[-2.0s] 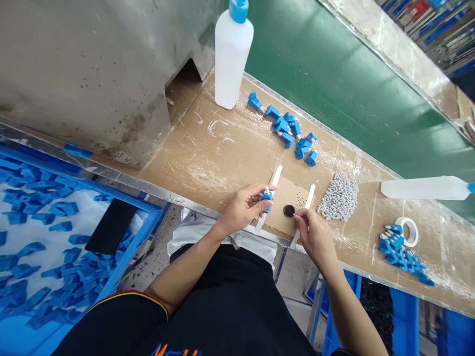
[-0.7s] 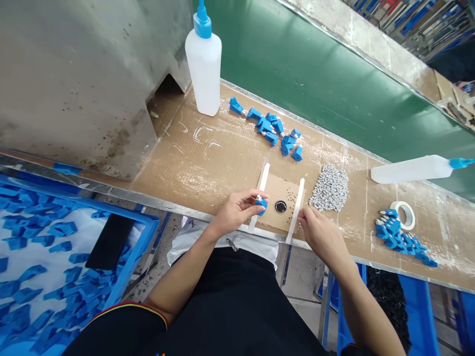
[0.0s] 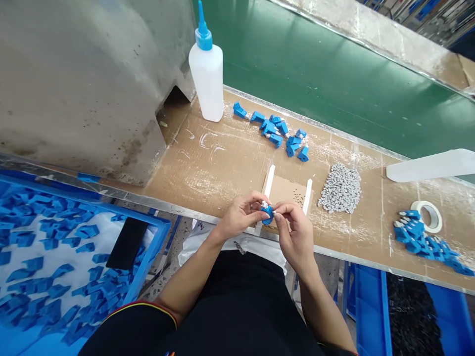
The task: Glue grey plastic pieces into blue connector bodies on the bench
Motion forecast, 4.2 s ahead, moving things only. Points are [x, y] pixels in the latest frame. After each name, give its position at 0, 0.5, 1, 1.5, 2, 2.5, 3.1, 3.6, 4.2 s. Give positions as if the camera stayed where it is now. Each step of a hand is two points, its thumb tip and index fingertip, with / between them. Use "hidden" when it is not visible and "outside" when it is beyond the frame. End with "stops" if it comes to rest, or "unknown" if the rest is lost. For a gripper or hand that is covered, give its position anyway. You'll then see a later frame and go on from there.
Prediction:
blue connector body: [267, 214] [267, 212] [270, 216] [279, 218] [388, 234] [398, 237] stops
blue connector body: hidden hidden hidden hidden hidden [268, 164] [269, 205] [267, 204] [266, 204]
left hand: [274, 216]/[270, 208] [276, 218]/[271, 209] [276, 224]/[274, 217] [302, 229]/[295, 216] [283, 152]/[290, 144] [268, 165]/[264, 163] [271, 205]/[270, 202] stops
right hand: [277, 212]/[274, 217] [274, 211]/[271, 215] [275, 219]/[276, 219] [292, 227]/[286, 224] [399, 234]/[388, 229] [362, 233]/[353, 222] [334, 213]/[326, 216] [333, 212]/[333, 217] [312, 219]/[313, 226]

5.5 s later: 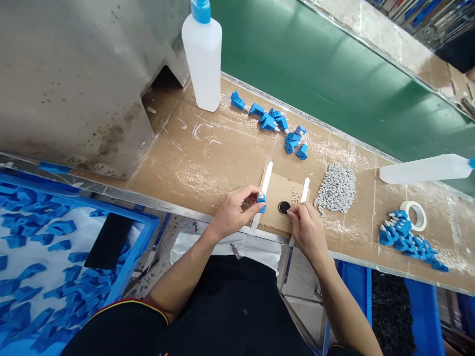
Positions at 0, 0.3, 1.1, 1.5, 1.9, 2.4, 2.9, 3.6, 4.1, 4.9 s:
blue connector body: [261, 202] [263, 202] [266, 206] [267, 210] [267, 208] [266, 208] [264, 207] [264, 211] [264, 216] [402, 210]
small grey plastic piece: [287, 211] [287, 210] [295, 211] [272, 209] [268, 205] hidden hidden hidden hidden hidden
left hand: [264, 204]/[263, 201] [264, 203]/[263, 201] [265, 208]/[267, 203] [268, 213]/[266, 206] [269, 212]/[263, 206] [269, 211]/[263, 205] [268, 209]/[265, 207] [278, 227]/[279, 212] [303, 245]/[294, 228] [296, 152]/[298, 144]
right hand: [292, 210]/[288, 216] [291, 210]/[288, 216] [297, 211]/[295, 217] [276, 206]/[272, 213] [271, 203]/[267, 208] [269, 203]/[266, 209] [268, 204]/[266, 210] [275, 226]/[273, 218] [287, 244]/[283, 240] [368, 222]/[366, 216]

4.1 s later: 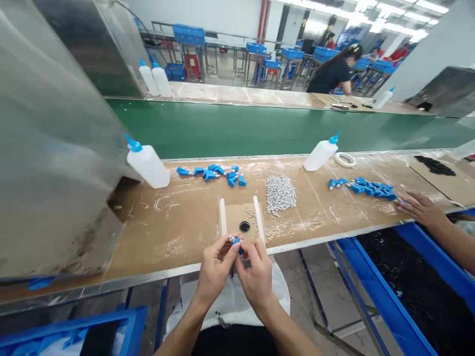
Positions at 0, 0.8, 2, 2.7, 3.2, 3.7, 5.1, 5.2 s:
blue connector body: [236, 242] [331, 184] stops
blue connector body: hidden [233, 177] [218, 230] stops
left hand: [243, 243]/[243, 237] [232, 184]/[232, 178] [221, 228]/[220, 229] [221, 229]/[219, 229] [221, 229]/[219, 229] [221, 230]/[219, 229] stops
right hand: [237, 250]/[234, 249] [305, 204]/[306, 201] [279, 218]/[279, 222] [276, 220]/[274, 223] [278, 224]/[280, 228] [262, 223]/[265, 231] [246, 226]/[249, 231] [246, 226]/[249, 231]

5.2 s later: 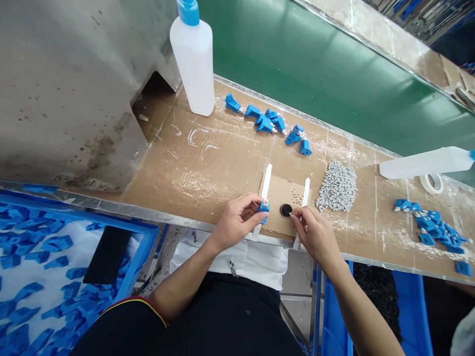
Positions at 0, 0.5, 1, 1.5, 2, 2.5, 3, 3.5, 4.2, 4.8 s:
blue connector body: [263, 211] [264, 211] [265, 210] [266, 213] [265, 211] [265, 213] [265, 213] [263, 215] [275, 229] [373, 222]
small grey plastic piece: [289, 214] [290, 213] [296, 207] [305, 212] [296, 201] [301, 196] [272, 212] hidden hidden hidden
left hand: [267, 214]/[266, 210] [268, 214]/[266, 209] [267, 214]/[266, 210] [270, 217]/[269, 211] [270, 215]/[268, 208] [270, 215]/[268, 210] [270, 215]/[268, 209] [270, 215]/[270, 213] [288, 241]/[284, 219] [311, 164]/[313, 159]
right hand: [294, 214]/[292, 220] [294, 214]/[292, 220] [299, 207]/[298, 213] [306, 212]/[305, 218] [298, 202]/[297, 208] [300, 198]/[299, 205] [274, 211]/[272, 217] [273, 213]/[270, 219] [286, 239]/[286, 238] [383, 225]/[377, 225]

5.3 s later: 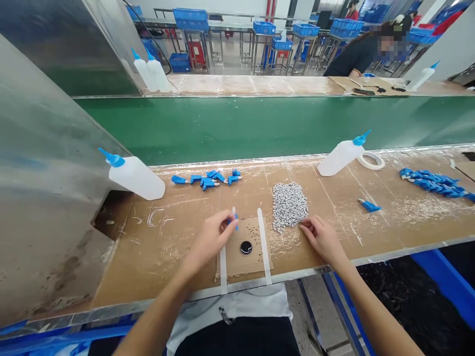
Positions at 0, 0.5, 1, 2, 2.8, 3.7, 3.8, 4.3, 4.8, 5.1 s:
blue connector body: [235, 220] [218, 248] [216, 251] [219, 251] [219, 251] [220, 259] [219, 259] [218, 258] [221, 262] [223, 265]
small grey plastic piece: hidden hidden hidden [246, 250] [243, 233] [225, 253] [217, 258] [215, 256] hidden hidden
left hand: [236, 219]/[234, 227] [216, 249]/[216, 258] [211, 254]/[214, 262] [210, 256]/[212, 262] [209, 256]/[211, 263] [214, 261]/[214, 257] [213, 261]/[214, 257] [214, 260]/[216, 259] [217, 262]/[222, 264] [215, 267]/[221, 261]
right hand: [303, 223]/[303, 225] [300, 228]/[303, 236] [299, 229]/[305, 234] [247, 248]/[250, 255] [242, 230]/[247, 235] [227, 249]/[226, 256] [220, 256]/[219, 264] [217, 255]/[215, 260] [220, 258]/[219, 267] [222, 264]/[218, 262]

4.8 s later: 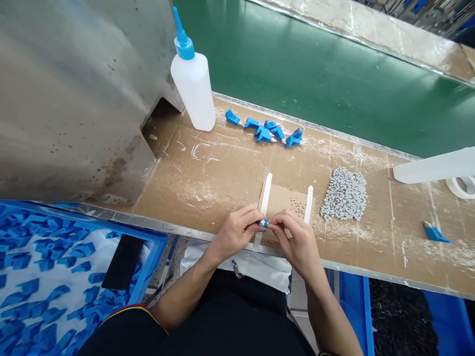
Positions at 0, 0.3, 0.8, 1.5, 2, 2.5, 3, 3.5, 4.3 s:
blue connector body: [263, 223] [270, 229] [278, 210] [420, 235] stops
blue connector body: hidden [294, 141] [294, 141] [278, 173] [260, 206] [258, 217] stops
small grey plastic piece: hidden hidden hidden hidden hidden hidden hidden [292, 223] [293, 207]
left hand: [267, 224]/[268, 227] [271, 231]/[274, 226] [289, 218]/[292, 211] [284, 150]/[290, 151] [270, 210]/[265, 201] [265, 223]/[263, 215] stops
right hand: [271, 222]/[269, 231] [277, 230]/[272, 226] [289, 222]/[285, 217] [412, 229]/[405, 230] [332, 219]/[329, 224] [323, 222]/[323, 230] [311, 224]/[308, 229] [295, 225]/[292, 230] [294, 208]/[293, 214]

